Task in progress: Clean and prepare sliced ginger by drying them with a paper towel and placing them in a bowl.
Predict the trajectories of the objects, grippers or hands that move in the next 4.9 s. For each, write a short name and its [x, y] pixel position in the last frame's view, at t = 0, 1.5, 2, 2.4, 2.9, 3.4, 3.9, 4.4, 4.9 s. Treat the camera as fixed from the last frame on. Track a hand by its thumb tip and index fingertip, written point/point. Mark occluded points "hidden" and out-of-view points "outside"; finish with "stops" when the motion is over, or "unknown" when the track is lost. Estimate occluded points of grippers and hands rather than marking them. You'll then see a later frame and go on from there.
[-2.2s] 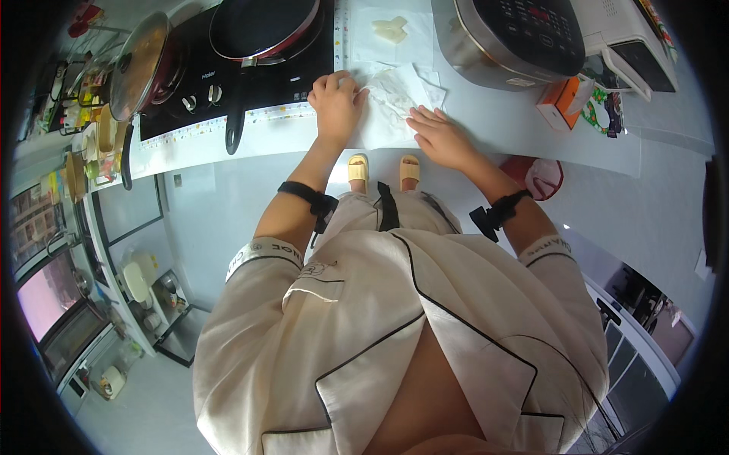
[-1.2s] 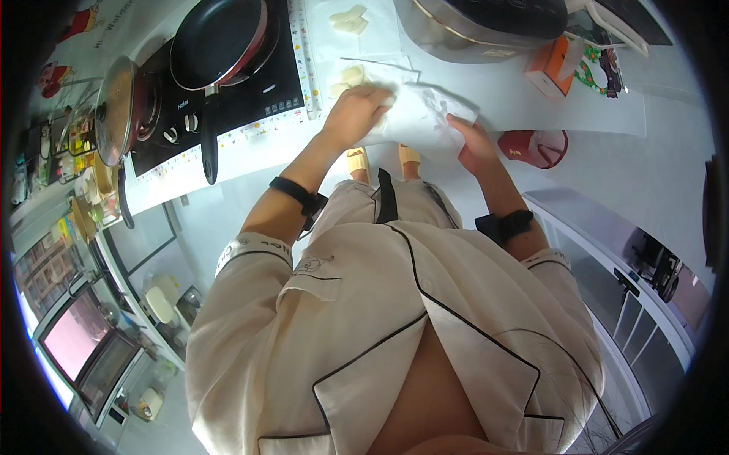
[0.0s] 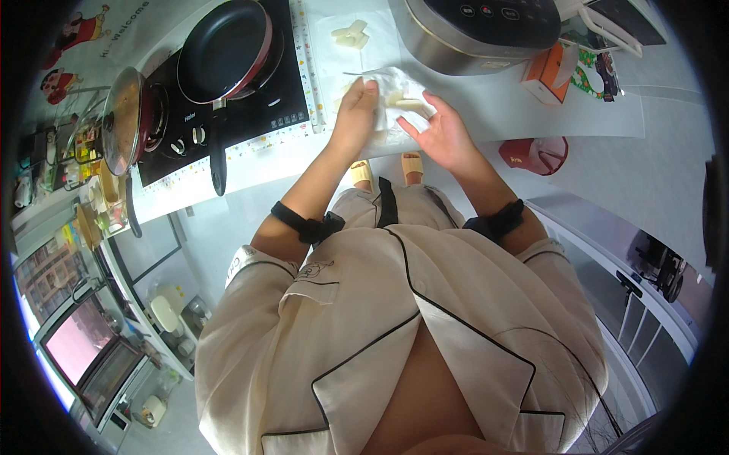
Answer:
pale ginger slice: [395, 99] hidden [409, 95] [404, 107] [405, 102] [374, 64] hidden hidden hidden
pale ginger slice: [412, 106] [402, 111] [416, 111] hidden hidden hidden [421, 102] [380, 64] [360, 45]
left hand: [368, 81]/[384, 86] [387, 82]/[406, 84] [369, 88]/[378, 85] [393, 107]/[387, 84] [404, 107]/[398, 85] [373, 64]/[372, 57] [409, 100]/[412, 90] [381, 66]/[377, 64] [357, 51]/[340, 40]
right hand: [423, 94]/[406, 90] [410, 91]/[389, 92] [414, 96]/[403, 87] [416, 97]/[409, 90] [421, 97]/[412, 93] [422, 92]/[413, 88] [426, 93]/[413, 81] [435, 89]/[420, 81] [422, 123]/[414, 111]

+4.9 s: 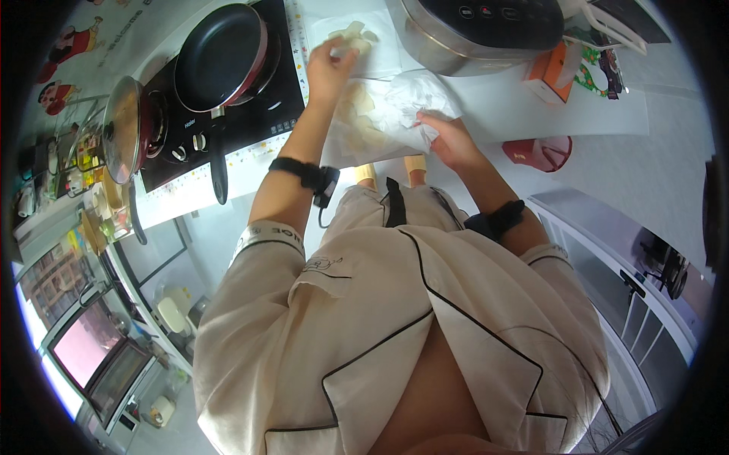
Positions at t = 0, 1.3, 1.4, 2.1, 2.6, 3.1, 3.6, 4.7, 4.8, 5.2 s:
pale ginger slice: hidden hidden hidden hidden [407, 107] [408, 108] [389, 88] [357, 55] stops
pale ginger slice: hidden hidden hidden hidden hidden hidden hidden [389, 72] [374, 60] [380, 32]
left hand: [355, 53]/[338, 42] [366, 89]/[369, 85] [367, 92]/[376, 89] [392, 108]/[392, 104] [380, 89]/[379, 72] [398, 116]/[398, 94] [381, 86]/[380, 76] [387, 82]/[383, 76] [368, 67]/[364, 65] [367, 101]/[361, 89]
right hand: [423, 126]/[415, 113] [407, 104]/[394, 93] [406, 104]/[394, 93] [395, 115]/[387, 104] [413, 98]/[405, 90] [421, 96]/[407, 94] [410, 108]/[403, 102] [431, 83]/[409, 75] [423, 92]/[409, 81] [425, 125]/[417, 102]

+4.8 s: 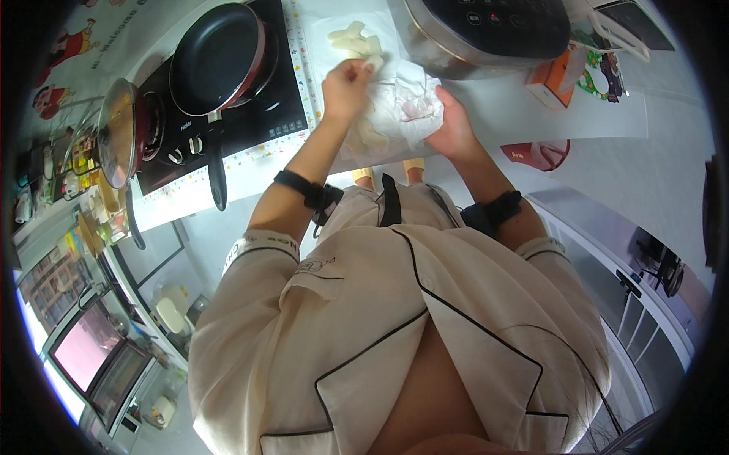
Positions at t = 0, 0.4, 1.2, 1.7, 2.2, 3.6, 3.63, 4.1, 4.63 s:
pale ginger slice: [374, 63] [380, 33] stops
pale ginger slice: hidden hidden [402, 97] [398, 101] hidden [376, 46] [376, 46] [376, 46] hidden
left hand: [367, 69]/[363, 67] [366, 103]/[360, 92] [390, 93]/[393, 92] [401, 108]/[398, 96] [395, 115]/[400, 97] [390, 100]/[393, 99] [385, 94]/[387, 95] [352, 87]/[348, 78] [343, 119]/[341, 106]
right hand: [423, 95]/[410, 83] [425, 128]/[417, 105] [420, 126]/[411, 112] [412, 114]/[406, 112] [413, 110]/[404, 105] [426, 105]/[415, 102] [427, 105]/[416, 102] [429, 121]/[419, 116] [422, 97]/[403, 96]

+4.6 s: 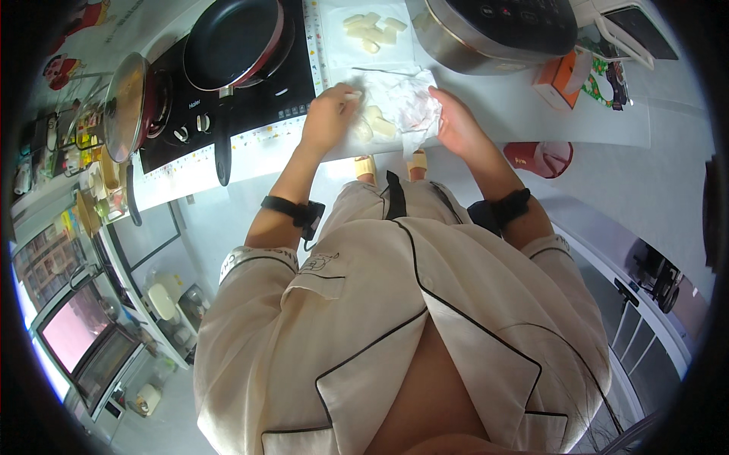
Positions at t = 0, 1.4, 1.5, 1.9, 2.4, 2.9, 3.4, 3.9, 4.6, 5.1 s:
pale ginger slice: hidden [414, 113] [418, 107] hidden hidden hidden hidden hidden [355, 45] [355, 45]
left hand: [353, 105]/[352, 92] [390, 101]/[382, 81] [408, 103]/[407, 90] [416, 107]/[422, 93] [416, 113]/[419, 94] [404, 95]/[407, 84] [408, 95]/[405, 90] [404, 91]/[404, 82] [391, 81]/[382, 64] [402, 97]/[399, 91]
right hand: [432, 88]/[413, 87] [429, 95]/[408, 94] [429, 92]/[408, 90] [433, 88]/[416, 86] [432, 94]/[414, 95] [424, 97]/[410, 87] [415, 92]/[407, 87] [415, 88]/[418, 78] [428, 91]/[415, 89] [432, 82]/[413, 80]

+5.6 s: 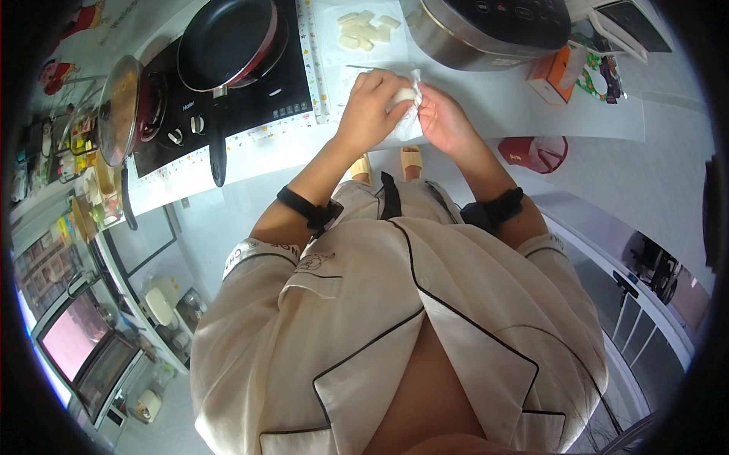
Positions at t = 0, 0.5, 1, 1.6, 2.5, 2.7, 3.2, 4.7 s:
pale ginger slice: [404, 94] [350, 40] [348, 43] [348, 43] hidden hidden hidden hidden
pale ginger slice: hidden hidden hidden hidden [384, 128] [383, 125] [407, 98] [404, 100]
left hand: [408, 103]/[404, 87] [365, 39]/[356, 34] [403, 131]/[403, 74] [409, 112]/[407, 96] [373, 124]/[366, 105] [375, 126]/[373, 104] [405, 107]/[394, 103] [398, 89]/[392, 89]
right hand: [421, 85]/[406, 86] [449, 88]/[430, 82] [448, 91]/[436, 78] [427, 100]/[413, 90] [433, 112]/[425, 100] [434, 101]/[419, 90] [419, 92]/[400, 95] [416, 95]/[413, 78]

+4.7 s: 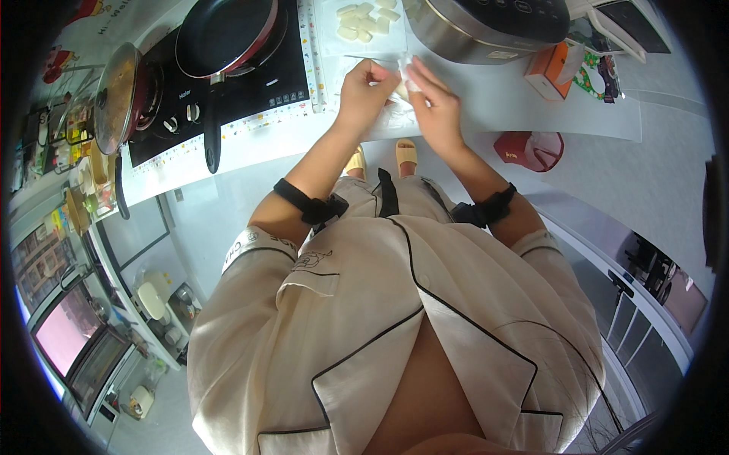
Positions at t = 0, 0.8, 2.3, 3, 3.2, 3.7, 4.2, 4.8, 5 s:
pale ginger slice: [401, 89] hidden hidden [379, 55] [366, 32] [348, 33] stops
pale ginger slice: hidden hidden [428, 60] [447, 72] [431, 74] [415, 74] [367, 25] stops
pale ginger slice: hidden hidden hidden hidden hidden hidden hidden [361, 119] [385, 86]
left hand: [396, 79]/[389, 79] [388, 72]/[386, 59] [395, 67]/[389, 57] [370, 54]/[369, 50] [362, 33]/[359, 30] [407, 83]/[411, 73] [356, 38]/[353, 33] [353, 120]/[358, 113] [381, 96]/[380, 92]
right hand: [414, 84]/[411, 68] [406, 68]/[405, 51] [431, 57]/[423, 50] [440, 76]/[441, 65] [431, 82]/[432, 67] [416, 92]/[413, 71] [429, 99]/[425, 88] [431, 82]/[420, 80] [422, 79]/[404, 80]

